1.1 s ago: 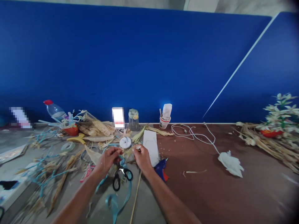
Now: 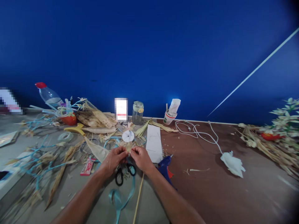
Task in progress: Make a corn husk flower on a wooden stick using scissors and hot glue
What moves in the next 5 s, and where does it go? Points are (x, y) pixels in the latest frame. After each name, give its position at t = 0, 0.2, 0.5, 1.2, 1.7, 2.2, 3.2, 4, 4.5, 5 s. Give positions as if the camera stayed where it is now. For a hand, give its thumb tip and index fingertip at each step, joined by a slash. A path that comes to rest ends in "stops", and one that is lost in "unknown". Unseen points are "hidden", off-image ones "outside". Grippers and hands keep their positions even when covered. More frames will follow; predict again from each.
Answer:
small pale corn husk piece: (128, 150) (128, 149) (127, 151) (126, 152) (124, 152) (119, 152) (125, 153) (131, 151) (107, 161) (107, 161)
left hand: (131, 152)/(127, 155) (131, 152)/(128, 155) (131, 153)/(127, 156) (130, 155)/(125, 160) (122, 159)/(120, 162) (123, 156)/(120, 160) (132, 156)/(126, 160) (128, 147)/(127, 147) (105, 140)/(105, 135) (105, 154)/(109, 148)
right hand: (131, 152)/(131, 156) (131, 152)/(131, 157) (131, 154)/(130, 157) (130, 157)/(130, 159) (132, 154)/(133, 156) (142, 142)/(143, 146) (129, 152)/(129, 154) (140, 141)/(140, 145) stops

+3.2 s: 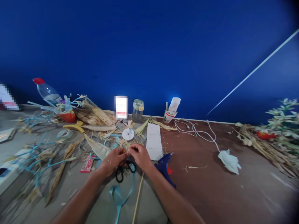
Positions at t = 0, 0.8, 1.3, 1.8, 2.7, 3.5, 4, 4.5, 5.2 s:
small pale corn husk piece: (127, 150) (133, 147) (110, 158) stops
left hand: (132, 153)/(126, 157) (128, 144)/(127, 145) (106, 138)/(106, 133) (105, 151)/(109, 145) (97, 144)/(106, 140) (106, 141)/(106, 138) (99, 149)/(101, 145) (95, 141)/(97, 139) (111, 144)/(111, 148)
right hand: (129, 149)/(129, 151) (141, 138)/(140, 143) (140, 139)/(140, 144) (139, 140)/(139, 145) (138, 141)/(138, 145) (138, 141)/(138, 146) stops

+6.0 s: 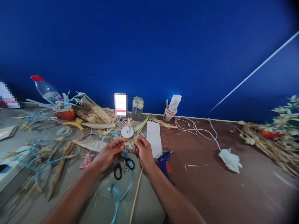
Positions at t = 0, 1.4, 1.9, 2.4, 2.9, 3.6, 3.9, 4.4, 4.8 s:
small husk flower with blue stem: hidden hidden hidden (124, 156) (130, 170) hidden hidden hidden hidden
left hand: (125, 147)/(127, 141) (117, 142)/(116, 138) (112, 139)/(113, 135) (114, 140)/(114, 136) (114, 140)/(114, 136) (115, 141)/(116, 137) stops
right hand: (135, 139)/(136, 143) (135, 141)/(134, 141) (125, 157)/(121, 160) (126, 168)/(126, 170) (132, 164)/(133, 166) (146, 130)/(143, 129) (146, 133)/(146, 131) (141, 135)/(139, 135) (141, 137)/(140, 139)

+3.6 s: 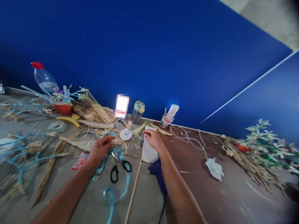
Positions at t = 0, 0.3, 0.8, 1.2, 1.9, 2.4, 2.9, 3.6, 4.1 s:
right hand: (145, 134)/(142, 133) (143, 137)/(143, 135) (140, 138)/(137, 139) (139, 141)/(137, 142) (139, 144)/(136, 148) (132, 143)/(127, 144) (132, 143)/(130, 143) stops

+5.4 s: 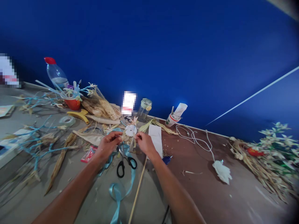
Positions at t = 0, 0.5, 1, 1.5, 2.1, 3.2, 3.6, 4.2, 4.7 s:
left hand: (123, 138)/(123, 134) (116, 133)/(115, 128) (114, 131)/(112, 127) (113, 131)/(112, 127) (114, 131)/(112, 128) stops
right hand: (136, 138)/(135, 140) (129, 137)/(126, 135) (124, 136)/(125, 136) (121, 133)/(120, 131) (129, 137)/(129, 137) (128, 129)/(127, 128) (130, 138)/(127, 140) (127, 130)/(125, 128) (127, 121)/(126, 122)

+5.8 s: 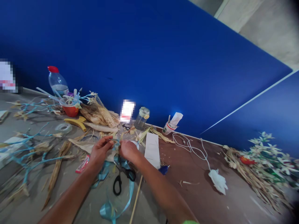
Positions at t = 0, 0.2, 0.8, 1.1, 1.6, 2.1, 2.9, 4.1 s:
right hand: (121, 148)/(120, 147) (120, 145)/(119, 144) (134, 130)/(130, 130) (133, 132)/(130, 133) (135, 127)/(136, 129) (135, 131)/(132, 131) (132, 129)/(130, 128) (130, 154)/(127, 152)

